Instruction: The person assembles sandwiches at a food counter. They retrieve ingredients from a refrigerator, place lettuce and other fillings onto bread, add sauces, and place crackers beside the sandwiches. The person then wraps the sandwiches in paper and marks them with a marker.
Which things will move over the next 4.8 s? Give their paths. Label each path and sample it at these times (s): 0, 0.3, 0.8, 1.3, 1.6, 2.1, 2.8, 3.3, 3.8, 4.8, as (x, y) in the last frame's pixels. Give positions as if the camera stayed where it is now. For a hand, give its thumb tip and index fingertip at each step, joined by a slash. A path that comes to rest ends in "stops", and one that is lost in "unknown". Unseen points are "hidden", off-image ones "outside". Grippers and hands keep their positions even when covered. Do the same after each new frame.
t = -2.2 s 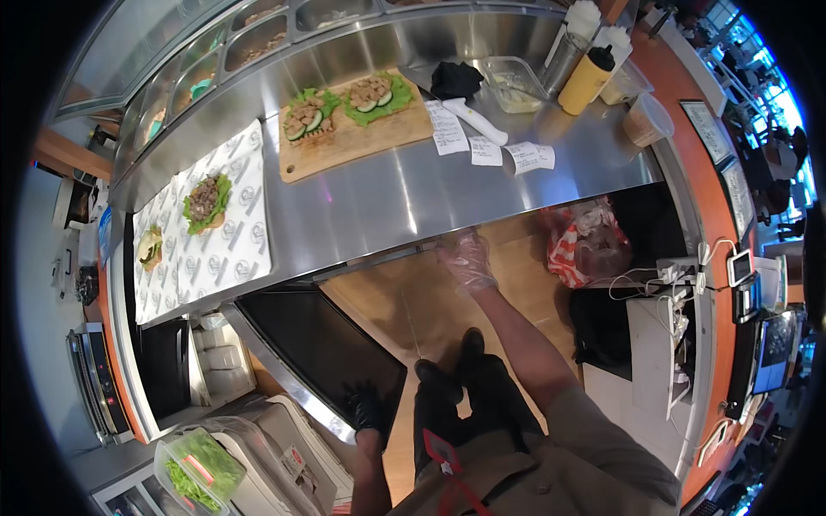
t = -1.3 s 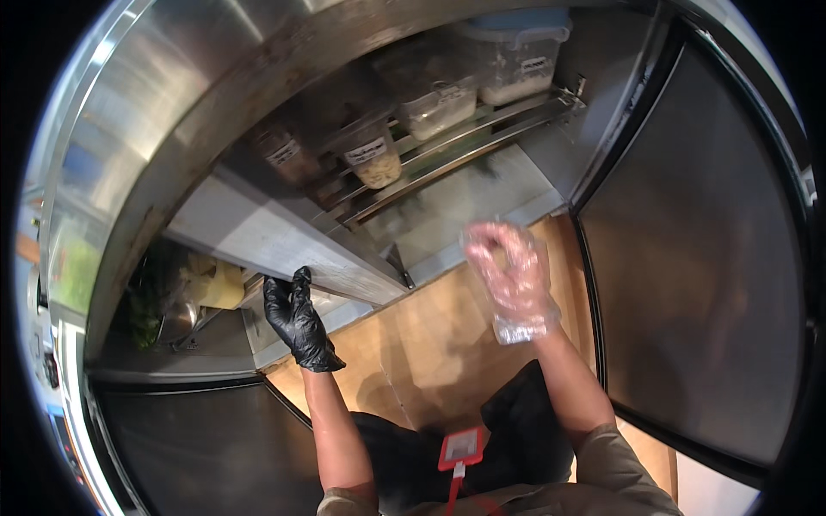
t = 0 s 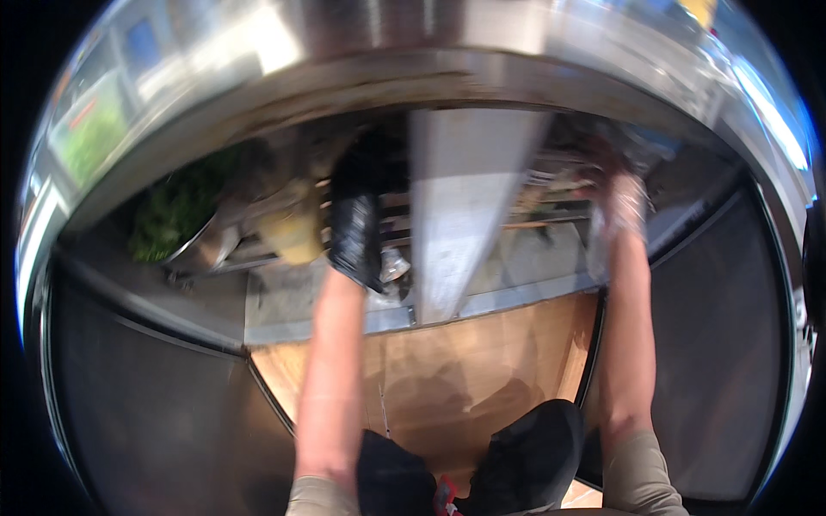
clear lidded tub with metal utensil: hidden hidden (578, 205) (594, 251) (549, 169) (509, 135) hidden hidden hidden hidden
square clear tub of white food: (582, 153) (582, 153) (582, 153) (582, 153) (582, 153) (582, 153) (571, 154) (596, 263) (497, 354) (523, 318)
left hand: (375, 159)/(381, 143) (347, 98)/(354, 98) (323, 105)/(331, 108) (309, 121)/(321, 121) (356, 289)/(339, 241) (517, 284)/(503, 241) (544, 249)/(536, 227) (542, 278)/(541, 266) (463, 386)/(458, 363) (482, 345)/(485, 327)
right hand: (597, 148)/(588, 136) (554, 128)/(546, 125) (624, 217)/(606, 190) (642, 272)/(623, 231) (588, 163)/(574, 159) (522, 119)/(518, 112) (587, 163)/(581, 147) (642, 242)/(639, 209) (559, 103)/(561, 90) (687, 231)/(687, 239)

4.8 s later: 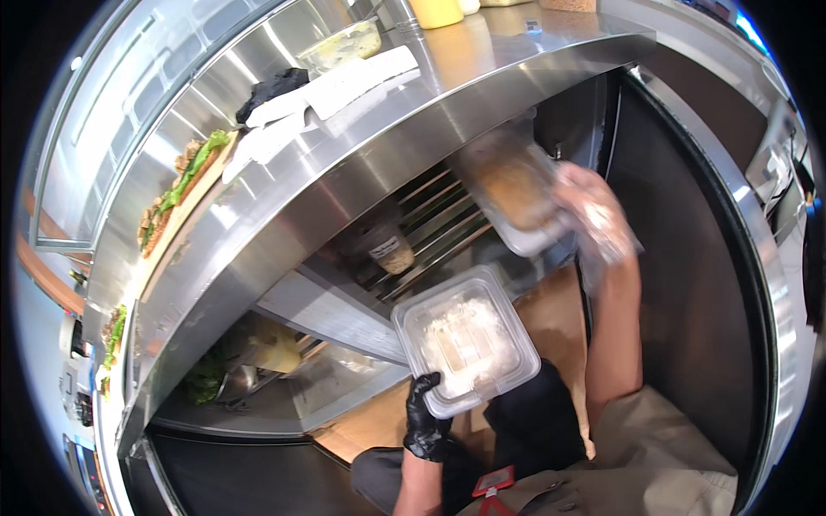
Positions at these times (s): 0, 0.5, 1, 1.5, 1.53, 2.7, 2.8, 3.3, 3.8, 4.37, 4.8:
square clear tub of white food: (465, 341) (474, 208) (469, 207) hidden hidden hidden hidden hidden hidden hidden hidden
clear tub of orange topping: (516, 191) (599, 256) (589, 277) (187, 329) (161, 311) (117, 308) (119, 305) (97, 270) (70, 311) (69, 327) (76, 329)
clear rectangular tub lid: (514, 183) (599, 247) (609, 267) (269, 330) (224, 315) (286, 243) (245, 233) hidden hidden hidden hidden
small wooden fork: hidden hidden (608, 297) (130, 328) (123, 310) (111, 317) (112, 312) hidden hidden hidden hidden
left hand: (427, 378)/(435, 360) (442, 208)/(437, 207) (464, 208)/(451, 215) (304, 438)/(323, 428) (256, 439)/(274, 428) (105, 338)/(104, 323) (106, 332)/(105, 325) (84, 293)/(81, 303) (67, 328)/(59, 333) (67, 337)/(62, 337) (73, 335)/(69, 337)
right hand: (556, 193)/(562, 199) (633, 283)/(643, 284) (638, 303)/(650, 277) (56, 221)/(233, 205) (87, 248)/(183, 233) (255, 186)/(261, 169) (195, 177)/(204, 158) (112, 309)/(122, 303) (66, 325)/(70, 330) (77, 338)/(81, 332) (85, 346)/(90, 339)

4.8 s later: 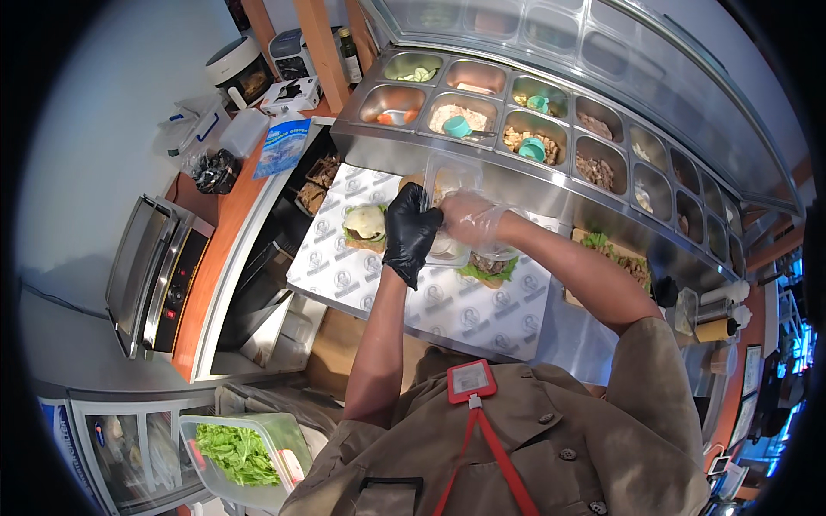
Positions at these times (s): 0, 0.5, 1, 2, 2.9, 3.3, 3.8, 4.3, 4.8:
clear tub of orange topping: (449, 213) (443, 221) (423, 236) (411, 237) (424, 235) (431, 236) (425, 231) stops
small wooden fork: hidden (458, 221) (505, 254) (512, 249) (432, 237) (445, 233) (461, 229) (517, 254) (482, 211)
left hand: (437, 213)/(428, 210) (434, 199)/(422, 207) (407, 220)/(400, 229) (487, 259)/(482, 241) (402, 239)/(392, 229) (405, 241)/(404, 229) (404, 233)/(392, 211) (493, 258)/(495, 249) (417, 220)/(421, 206)
right hand: (439, 231)/(448, 228) (475, 210)/(475, 212) (523, 269)/(518, 258) (532, 263)/(528, 261) (445, 223)/(443, 224) (428, 249)/(432, 244) (482, 212)/(481, 213) (535, 249)/(536, 248) (506, 225)/(502, 217)

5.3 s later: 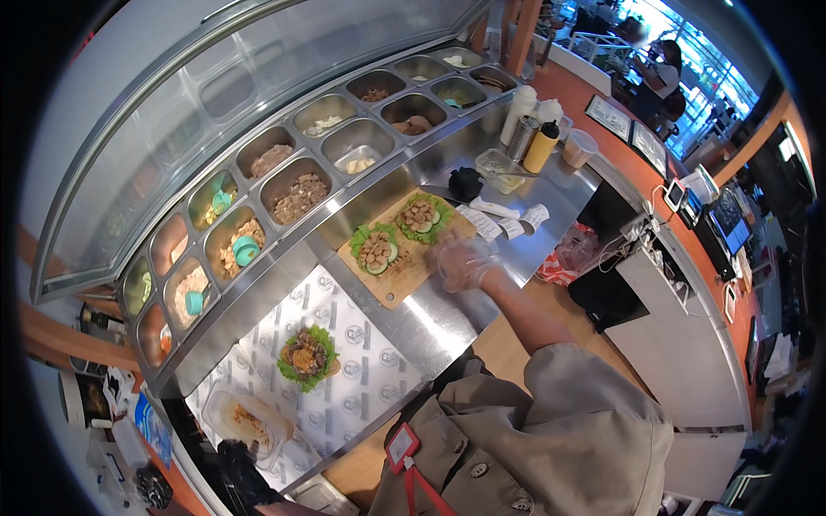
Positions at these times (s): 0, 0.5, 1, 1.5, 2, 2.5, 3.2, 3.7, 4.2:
clear tub of orange topping: (245, 423) (446, 295) (569, 189) (564, 178) stops
clear rectangular tub lid: (445, 264) (515, 225) (574, 170) (566, 159) (575, 160) stops
left hand: (233, 436)/(232, 435) (422, 323)/(410, 316) (567, 188)/(568, 192) (541, 206)/(538, 203) (385, 335)/(366, 322) unknown
right hand: (450, 282)/(438, 256) (515, 261)/(513, 217) (576, 184)/(580, 162) (565, 175)/(567, 148) (492, 300)/(492, 295) (169, 452)/(169, 446) unknown

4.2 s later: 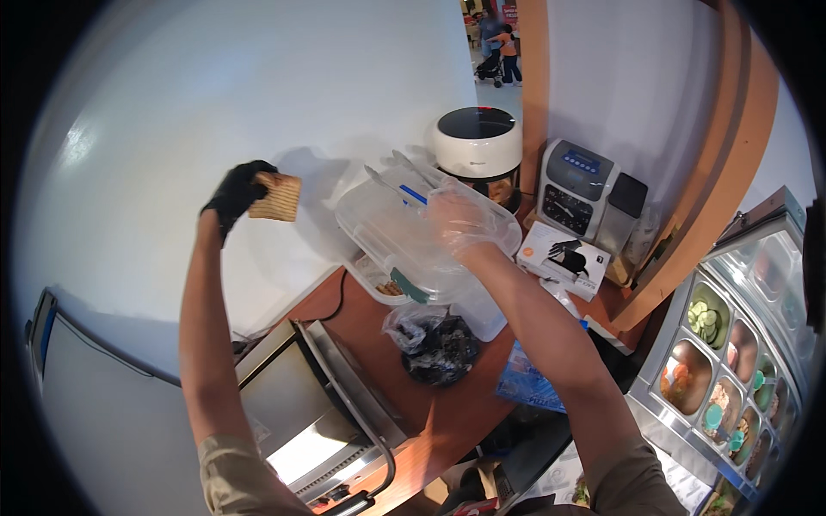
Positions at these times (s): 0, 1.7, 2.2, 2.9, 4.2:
large clear bread bin lid: (423, 239) (402, 232) (406, 237) (411, 245) (411, 245)
toasted bread slice: (275, 196) (225, 186) (448, 264) outside hidden
left hand: (260, 196)/(274, 175) (232, 184)/(238, 167) unknown
right hand: (430, 212)/(439, 208) (394, 231)/(400, 222) (509, 253)/(515, 195) unknown

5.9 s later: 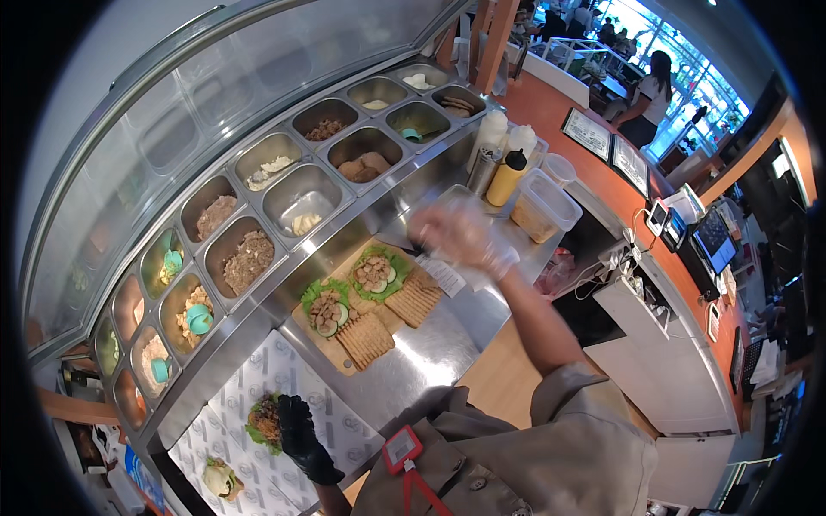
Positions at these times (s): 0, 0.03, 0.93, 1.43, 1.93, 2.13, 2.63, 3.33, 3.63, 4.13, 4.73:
white sauce squeeze bottle: (488, 139) (488, 139) (498, 99) (339, 333) (343, 432) (343, 410) (236, 392) (223, 376) (221, 393) (296, 392) (226, 371)
left hand: (303, 420)/(285, 398) (301, 420)/(285, 398) (465, 209)/(455, 192) (292, 419)/(262, 409) (353, 450)/(326, 450) (353, 448)/(327, 448) (310, 420)/(270, 436) (315, 417)/(277, 430) (312, 423)/(274, 436) (310, 444)/(273, 444) (310, 443)/(274, 442)
right hand: (418, 231)/(417, 221) (440, 200)/(443, 187) (550, 112)/(536, 73) (360, 390)/(316, 334) (344, 459)/(309, 425) (342, 448)/(313, 415) (243, 410)/(231, 384) (221, 384)/(215, 357) (222, 400)/(215, 377) (301, 426)/(280, 396) (232, 390)/(225, 362)

